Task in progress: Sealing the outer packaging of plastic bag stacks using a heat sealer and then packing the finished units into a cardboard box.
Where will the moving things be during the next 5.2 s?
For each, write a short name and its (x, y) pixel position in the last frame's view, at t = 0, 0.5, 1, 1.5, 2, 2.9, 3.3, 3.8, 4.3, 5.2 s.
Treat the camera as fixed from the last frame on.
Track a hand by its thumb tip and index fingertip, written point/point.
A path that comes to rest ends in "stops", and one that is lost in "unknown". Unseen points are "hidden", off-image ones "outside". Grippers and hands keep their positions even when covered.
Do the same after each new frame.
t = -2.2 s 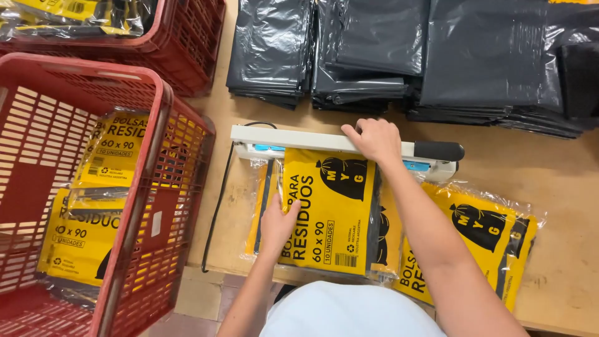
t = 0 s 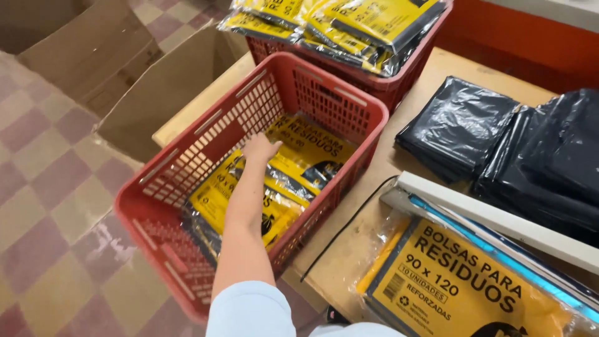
white heat sealer lever with black handle: (519, 227) (519, 227) (519, 227) (519, 227) (519, 227) (519, 227) (519, 227) (519, 227) (519, 227) (505, 246)
yellow 60x90 trash bag pack: (309, 152) (310, 153) (308, 142) (531, 260) outside (473, 321) (467, 311) (474, 307) (477, 305) (470, 304)
yellow 60x90 trash bag pack: hidden hidden hidden (323, 148) hidden hidden outside stops
left hand: (281, 144)/(261, 140) (279, 146)/(266, 141) (289, 121)/(289, 115) (367, 240)/(355, 235) outside (437, 228)/(437, 231) (434, 219)/(432, 218) (431, 220)/(432, 217) (430, 218)/(436, 210) (434, 232)/(423, 222)

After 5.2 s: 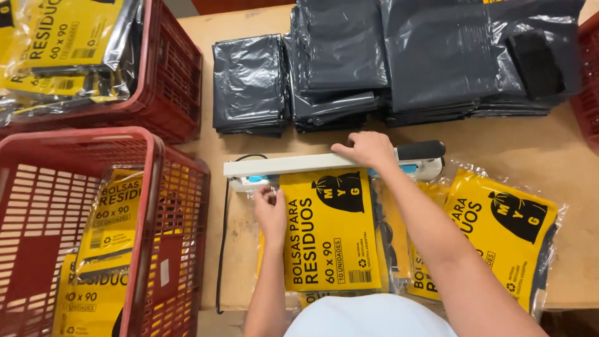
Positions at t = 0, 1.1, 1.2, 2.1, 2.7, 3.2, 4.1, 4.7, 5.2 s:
white heat sealer lever with black handle: (335, 160) (334, 159) (334, 159) (343, 143) (343, 143) (343, 143) (347, 146) (343, 160) (343, 153)
yellow 60x90 trash bag pack: (331, 229) (327, 225) (328, 226) (337, 235) (474, 254) stops
yellow 60x90 trash bag pack: (323, 297) (323, 297) (323, 297) (323, 297) (335, 250) (335, 244) (332, 224) (338, 219) (338, 219)
left hand: (282, 191)/(271, 188) (297, 212)/(288, 210) (297, 211)/(288, 210) (303, 232)/(306, 231) (290, 227)/(279, 222) (282, 205)/(287, 205) (276, 181)/(279, 182) (236, 241)/(232, 236) (92, 236)/(91, 245)
right hand: (331, 147)/(351, 151) (328, 148)/(350, 149) (328, 148)/(350, 149) (373, 208)/(401, 176) (495, 218)/(525, 210) (379, 190)/(381, 191) (330, 131)/(350, 133) (336, 138)/(357, 151) (342, 134)/(358, 141)

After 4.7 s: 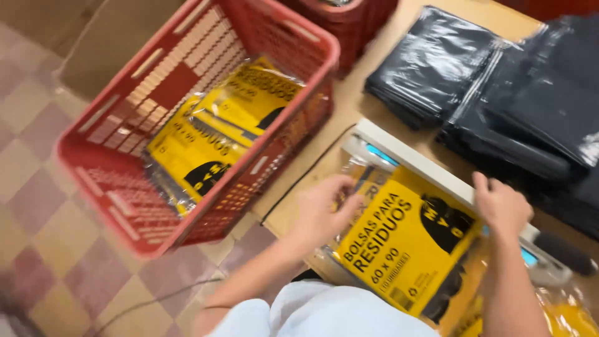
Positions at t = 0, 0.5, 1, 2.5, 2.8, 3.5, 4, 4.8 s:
white heat sealer lever with black handle: (468, 197) (469, 191) (473, 195) (503, 191) stops
yellow 60x90 trash bag pack: (412, 241) (412, 241) (412, 241) (403, 229) (426, 251) outside stops
yellow 60x90 trash bag pack: (251, 99) (251, 99) (267, 96) hidden hidden (420, 242) (393, 272) (398, 255)
left hand: (352, 191)/(349, 185) (221, 96)/(214, 101) (230, 96)/(221, 98) unknown
right hand: (481, 174)/(484, 199) (485, 174)/(489, 191) (489, 176)/(493, 188) (464, 230)/(465, 239) (504, 266)/(495, 269) (492, 322)/(450, 281) (444, 261)/(467, 257) (477, 244)/(480, 245)

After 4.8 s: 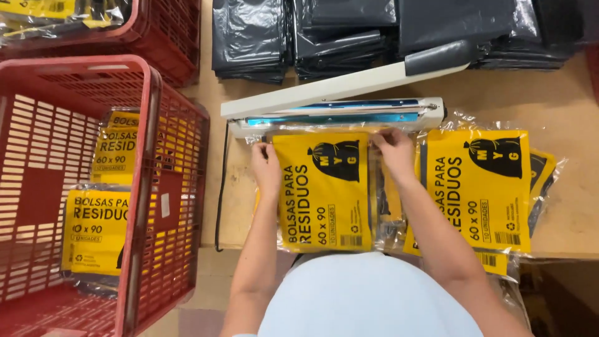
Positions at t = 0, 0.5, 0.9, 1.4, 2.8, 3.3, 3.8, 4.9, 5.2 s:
white heat sealer lever with black handle: (348, 84) (348, 84) (348, 84) (348, 93) (334, 111) (335, 109) (347, 94) stops
yellow 60x90 trash bag pack: (324, 192) (331, 189) (330, 179) (328, 179) (325, 183) (325, 177) (332, 184) (363, 203) (462, 197)
yellow 60x90 trash bag pack: hidden (324, 241) (324, 241) (324, 241) (324, 241) (324, 241) (324, 241) (324, 241) (334, 207)
left hand: (272, 150)/(272, 151) (284, 142)/(281, 142) (276, 130)/(272, 132) (275, 128)/(269, 131) (296, 156)/(284, 161) (293, 154)/(288, 161) (297, 180)/(297, 170) (317, 163)/(318, 161) (279, 168)/(278, 167)
right hand: (373, 140)/(376, 138) (383, 133)/(390, 131) (378, 120)/(370, 118) (333, 77)/(346, 74) (329, 98)/(350, 104) (338, 86)/(349, 86) (375, 150)/(385, 140) (418, 146)/(420, 154) (532, 147)/(542, 152)

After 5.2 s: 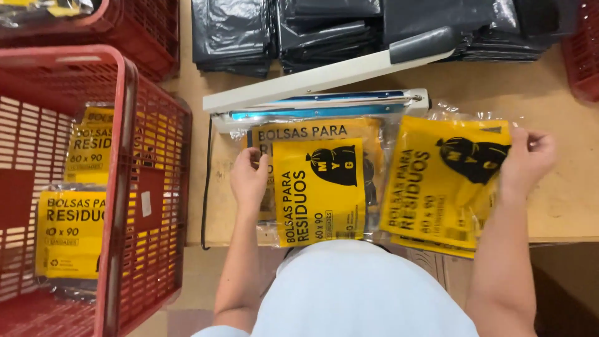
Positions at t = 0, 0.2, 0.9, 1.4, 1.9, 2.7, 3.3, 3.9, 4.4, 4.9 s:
white heat sealer lever with black handle: (330, 76) (330, 76) (330, 76) (330, 76) (320, 95) (320, 95) (320, 96) (331, 81) (321, 76) (321, 76)
yellow 60x90 trash bag pack: (446, 181) (458, 184) (458, 184) (458, 184) (458, 184) (458, 184) (458, 184) (458, 184) (458, 184) hidden
yellow 60x90 trash bag pack: (320, 192) (320, 191) (315, 173) (311, 163) (311, 164) (308, 152) (308, 152) (317, 166) (374, 174) (470, 187)
left hand: (264, 156)/(263, 154) (273, 157)/(265, 160) (263, 133)/(264, 134) (257, 124)/(260, 128) (256, 128)/(259, 132) (282, 140)/(277, 150) (284, 144)/(264, 144) (281, 154)/(267, 148) (336, 169)/(330, 152) (445, 165)/(440, 141)
right hand: (512, 128)/(521, 132) (436, 134)/(447, 130) (359, 125)/(365, 125) (325, 96)/(338, 101) (312, 81)/(333, 89) (307, 84)/(332, 91) (306, 85)/(332, 92) (332, 54)/(334, 55) (384, 192)/(387, 178) (458, 194)/(473, 190)

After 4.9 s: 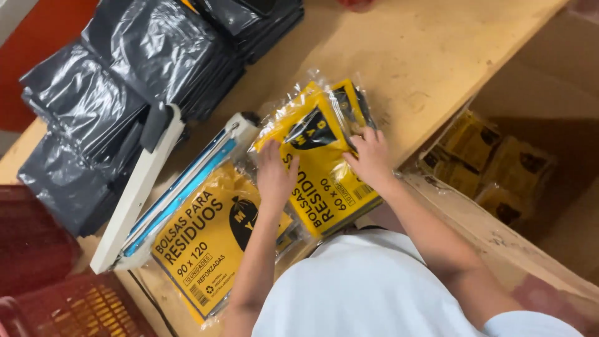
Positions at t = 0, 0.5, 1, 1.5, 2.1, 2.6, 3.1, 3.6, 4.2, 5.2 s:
yellow 60x90 trash bag pack: (316, 164) (309, 181) (319, 167) (321, 146) (324, 135) (327, 144) (323, 131) (325, 124) (317, 158) (316, 134)
left hand: (295, 157)/(277, 143) (295, 113)/(293, 111) (323, 92)/(318, 101) (300, 170)/(279, 171) (289, 157)/(282, 165) (304, 161)/(282, 156) (293, 149)/(287, 148) (303, 148)/(288, 150) (304, 185)/(277, 189) (298, 153)/(287, 144)
right hand: (343, 156)/(350, 144) (334, 160)/(338, 157) (335, 165)/(350, 147) (349, 139)/(360, 141) (365, 115)/(368, 120) (352, 153)/(366, 149) (352, 142)/(369, 137) (353, 128)/(365, 117) (339, 149)/(350, 134) (348, 131)/(346, 124)

